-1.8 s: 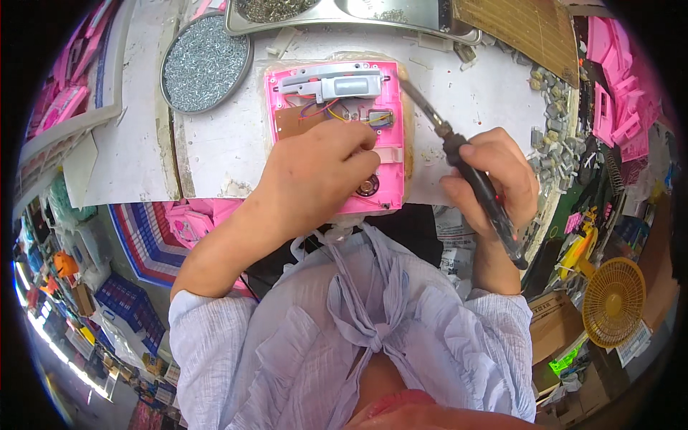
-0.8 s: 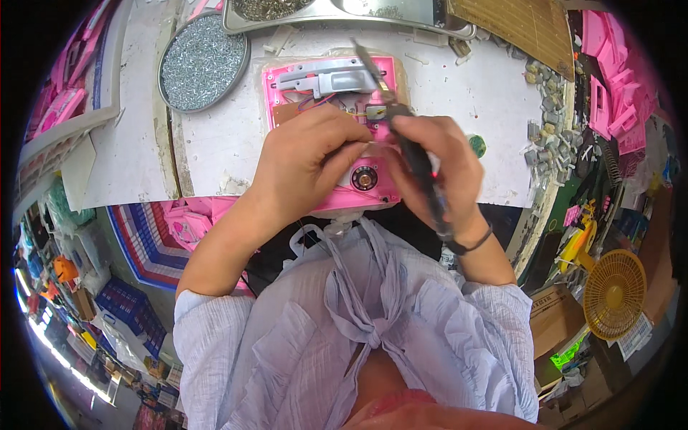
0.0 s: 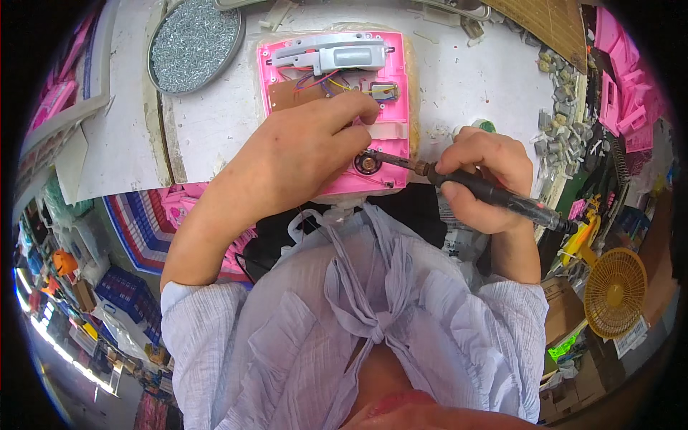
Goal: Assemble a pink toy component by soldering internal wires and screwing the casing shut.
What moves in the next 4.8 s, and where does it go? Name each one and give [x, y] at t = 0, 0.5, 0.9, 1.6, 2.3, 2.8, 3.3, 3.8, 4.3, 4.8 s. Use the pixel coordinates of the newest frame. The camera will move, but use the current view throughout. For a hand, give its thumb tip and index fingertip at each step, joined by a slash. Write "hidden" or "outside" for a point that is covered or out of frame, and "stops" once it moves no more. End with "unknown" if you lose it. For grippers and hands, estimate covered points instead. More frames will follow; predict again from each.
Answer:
black soldering iron: [468, 185] [469, 190] [494, 192] [481, 196] [487, 183] [555, 210] [615, 249] hidden hidden hidden
left hand: [344, 153]/[357, 138] [346, 155]/[359, 140] [345, 154]/[355, 140] [352, 156]/[355, 147] [355, 158]/[361, 150] [346, 156]/[351, 151] [330, 152]/[348, 139] [318, 162]/[347, 141] [322, 169]/[348, 144] [320, 157]/[342, 141]
right hand: [442, 185]/[443, 166] [437, 189]/[438, 163] [468, 191]/[474, 167] [447, 191]/[448, 169] [442, 176]/[446, 157] [553, 204]/[561, 185] [624, 228]/[624, 231] [585, 180]/[591, 172] [368, 172]/[384, 166] unknown

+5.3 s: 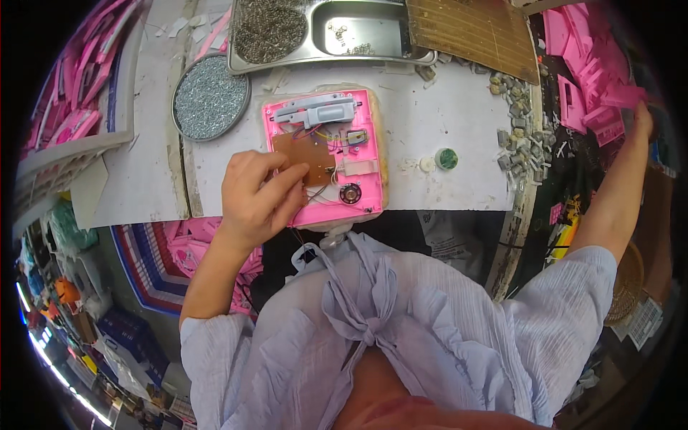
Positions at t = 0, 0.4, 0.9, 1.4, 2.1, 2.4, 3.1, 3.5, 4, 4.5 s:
pink plastic casing cover: [625, 97] [546, 76] [464, 112] [460, 108] stops
left hand: [297, 183]/[304, 166] [334, 157]/[340, 140] [329, 154]/[345, 138] [330, 162]/[348, 138] [334, 162]/[342, 140] [332, 158]/[347, 140] [344, 136]/[343, 127] [351, 140]/[345, 130] stops
right hand: [629, 87]/[630, 87] [571, 111]/[568, 110] [510, 126]/[514, 119] [362, 138]/[381, 138] [364, 132]/[378, 126] [373, 129]/[383, 133] [368, 134]/[377, 131] [369, 133]/[380, 128] [369, 131]/[379, 127] [369, 133]/[377, 133]

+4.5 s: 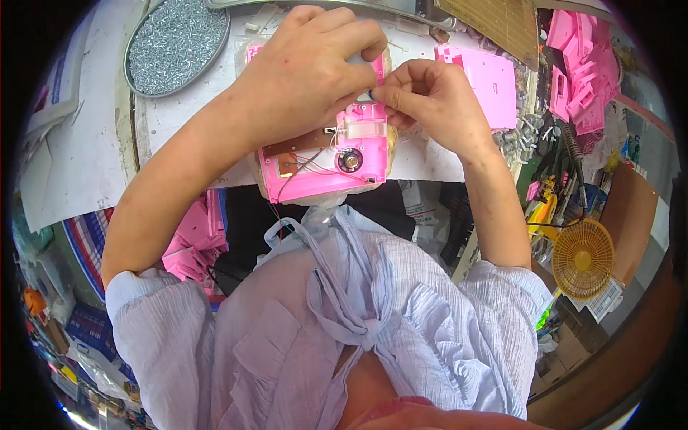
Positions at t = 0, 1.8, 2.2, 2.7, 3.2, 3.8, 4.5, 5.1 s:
pink plastic casing cover: [483, 87] [490, 129] [373, 50] [337, 94] [324, 114] [319, 116] stops
left hand: [360, 96]/[350, 89] [358, 152]/[372, 99] [388, 143]/[378, 100] [305, 107]/[264, 43] [292, 136]/[260, 71] [279, 160]/[256, 110] [299, 170]/[307, 127] [311, 174]/[314, 130]
right hand: [377, 94]/[383, 95] [479, 174]/[525, 93] [386, 130]/[448, 9] [397, 132]/[423, 73] [368, 145]/[371, 94] [367, 164]/[353, 100] [377, 155]/[357, 115] [188, 29]/[196, 22]

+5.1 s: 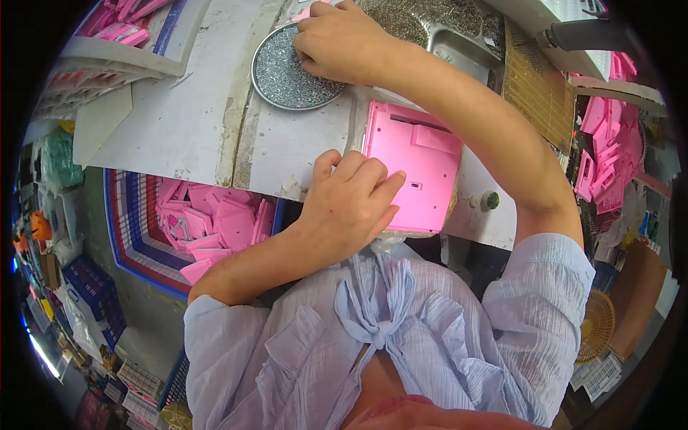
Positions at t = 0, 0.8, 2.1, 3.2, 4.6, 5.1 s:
left hand: [388, 212]/[402, 180] [354, 135]/[351, 115] [308, 59]/[301, 64] [348, 73]/[350, 76] [374, 128]/[363, 126] [312, 87]/[294, 88]
right hand: [313, 56]/[318, 52] [314, 48]/[316, 41] [348, 61]/[352, 54] [368, 75]/[361, 63] [459, 126]/[456, 114] [318, 51]/[320, 46]

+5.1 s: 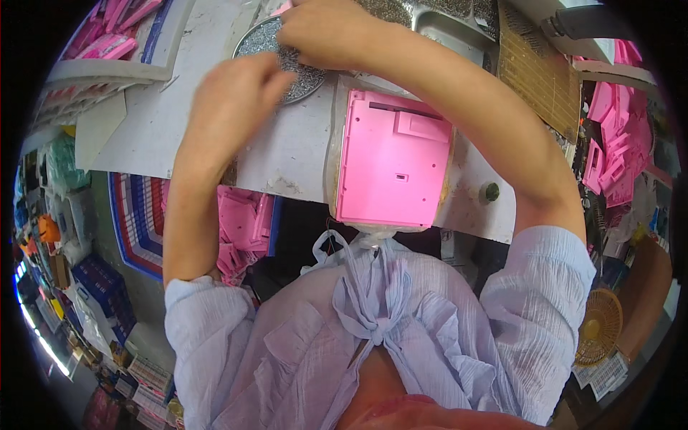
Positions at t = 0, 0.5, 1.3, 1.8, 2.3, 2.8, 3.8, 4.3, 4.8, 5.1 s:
gray electric screwdriver: [588, 21] hidden hidden hidden hidden hidden hidden [590, 211] [584, 232] [582, 233]
left hand: [286, 83]/[270, 86] [249, 61]/[240, 66] [413, 203]/[413, 190] [408, 214]/[413, 205] [411, 213]/[420, 202] [411, 205]/[414, 198] [264, 53]/[256, 51] [392, 180]/[395, 171] [391, 195]/[392, 189] [374, 184]/[383, 192]
right hand: [293, 47]/[297, 41] [382, 63]/[389, 56] [433, 171]/[433, 159] [462, 151]/[462, 132] [471, 130]/[468, 112] [477, 134]/[477, 119] unknown

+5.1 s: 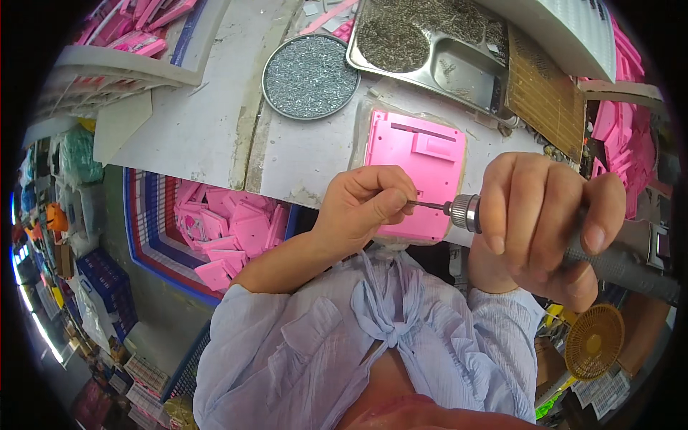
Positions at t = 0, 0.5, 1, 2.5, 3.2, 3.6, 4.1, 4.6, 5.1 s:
gray electric screwdriver: [581, 245] [576, 214] [570, 269] [521, 302] [561, 154] [574, 176] [515, 186] [478, 85] [491, 112]
left hand: [398, 196]/[404, 205] [399, 181]/[404, 187] [302, 64]/[295, 60] [400, 215]/[395, 211] [398, 216]/[392, 217] [398, 212]/[402, 206] [387, 187]/[387, 175] [310, 90]/[306, 86] [322, 78]/[312, 79]
right hand: [569, 304]/[595, 244] [581, 269]/[601, 204] [537, 282]/[542, 235] [448, 257]/[464, 252] [496, 129]/[507, 134] [530, 178]/[522, 142] [492, 227]/[474, 178] [410, 80]/[404, 68] [395, 100]/[414, 94]

